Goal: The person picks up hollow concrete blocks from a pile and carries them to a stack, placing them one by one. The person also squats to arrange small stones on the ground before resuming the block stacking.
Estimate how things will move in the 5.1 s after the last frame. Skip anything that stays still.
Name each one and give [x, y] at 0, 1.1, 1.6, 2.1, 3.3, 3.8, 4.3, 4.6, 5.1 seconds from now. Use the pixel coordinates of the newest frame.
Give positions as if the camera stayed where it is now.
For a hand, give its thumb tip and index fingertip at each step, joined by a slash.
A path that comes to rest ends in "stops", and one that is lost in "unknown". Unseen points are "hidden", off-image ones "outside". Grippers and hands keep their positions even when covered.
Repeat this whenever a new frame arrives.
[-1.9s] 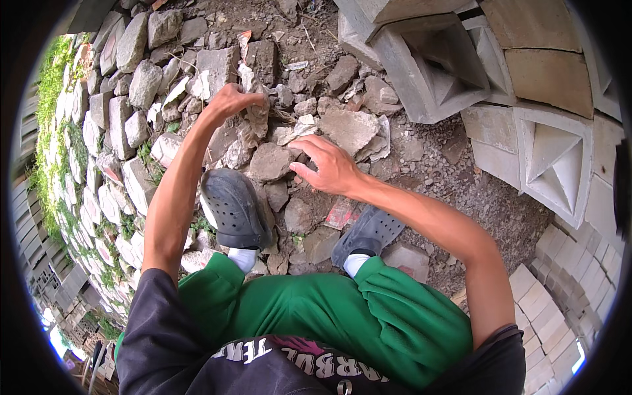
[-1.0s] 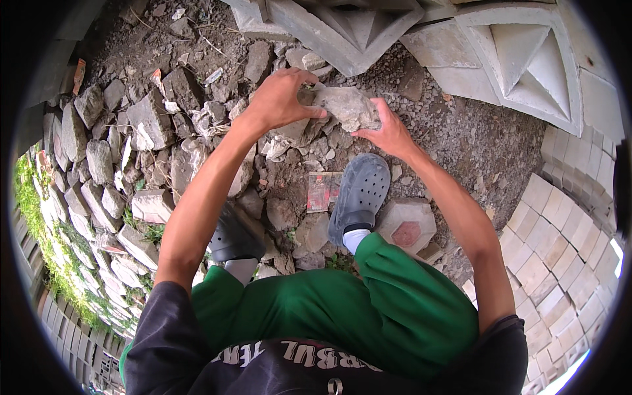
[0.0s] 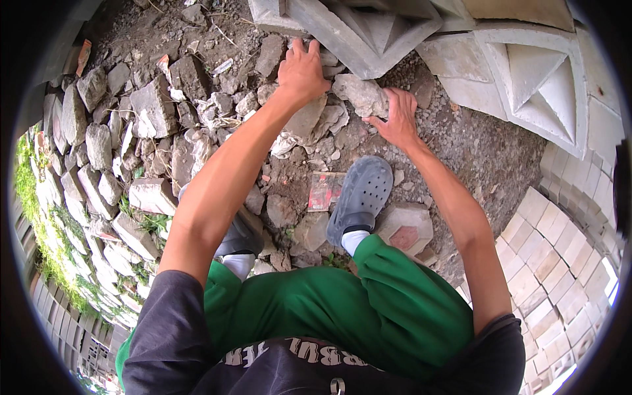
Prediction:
rough pale stone chunk: [360, 95] [354, 81] [360, 84] [349, 79] [350, 77] stops
left hand: [324, 81]/[311, 44] [326, 78]/[304, 43] [333, 78]/[304, 41] [332, 72]/[298, 43] [323, 75]/[305, 46] [321, 70]/[307, 47] [323, 71]/[307, 47] [318, 71]/[308, 48] [315, 73]/[302, 46]
right hand: [365, 120]/[385, 87] [349, 95]/[378, 68] [367, 104]/[386, 91] [365, 91]/[382, 78] [367, 93]/[381, 75] [366, 92]/[376, 78] [361, 95]/[370, 69] [361, 96]/[371, 69] [366, 97]/[380, 80]

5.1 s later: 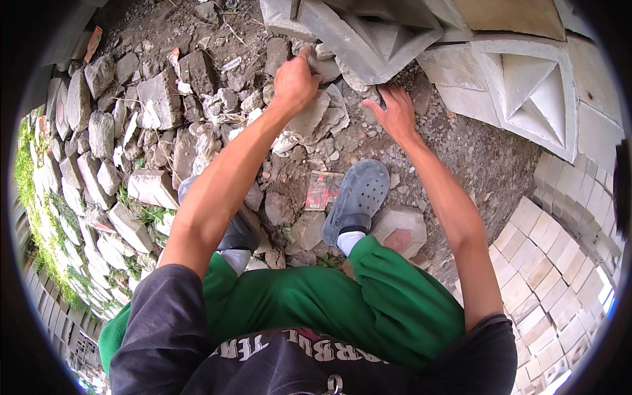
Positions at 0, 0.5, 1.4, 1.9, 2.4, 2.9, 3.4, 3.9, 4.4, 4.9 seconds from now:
flat beige stone: [309, 116] [309, 116] [309, 116] [307, 114] [324, 114] [324, 104] [330, 104] stops
left hand: [317, 77]/[306, 51] [316, 76]/[304, 53] [303, 66]/[305, 57] [290, 75]/[282, 83] [301, 81]/[297, 85] [310, 90]/[298, 83] [329, 103]/[312, 83] [325, 129]/[338, 85] [348, 122]/[329, 69] [351, 46]/[301, 25]
right hand: [364, 103]/[378, 87] [362, 100]/[374, 87] [329, 123]/[351, 99] [312, 135]/[317, 91] [324, 136]/[336, 93] [323, 129]/[340, 88] [359, 110]/[374, 90] [359, 98]/[371, 84] [369, 101]/[387, 96] [386, 58]/[390, 74]

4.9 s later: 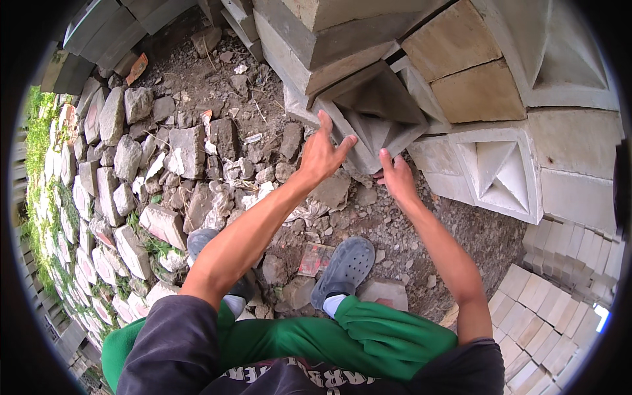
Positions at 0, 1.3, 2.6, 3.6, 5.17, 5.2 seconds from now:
left hand: [357, 139]/[320, 113] [256, 254]/[256, 266] [62, 334]/[68, 341] unknown
right hand: [385, 149]/[388, 162] [269, 256]/[277, 265] [54, 306]/[53, 309] unknown

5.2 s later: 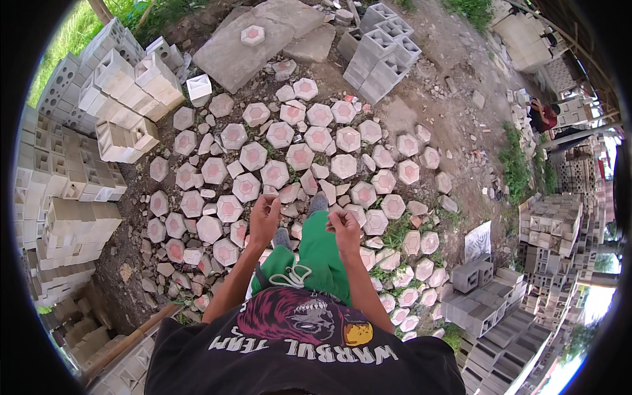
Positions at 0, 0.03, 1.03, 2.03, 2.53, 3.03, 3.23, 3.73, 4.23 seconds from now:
left hand: [277, 200]/[278, 205] [280, 195]/[278, 198] [312, 38]/[312, 40] outside [341, 29]/[337, 33] [350, 31]/[346, 35] [338, 26]/[331, 31] [351, 40]/[351, 37] [345, 38]/[342, 38]
right hand: [333, 213]/[330, 216] [332, 205]/[330, 207] [346, 46]/[343, 53] [355, 3]/[353, 6] [350, 38]/[345, 42] [354, 46]/[349, 54] [351, 45]/[348, 51] [348, 48]/[348, 53] [344, 50]/[344, 54]

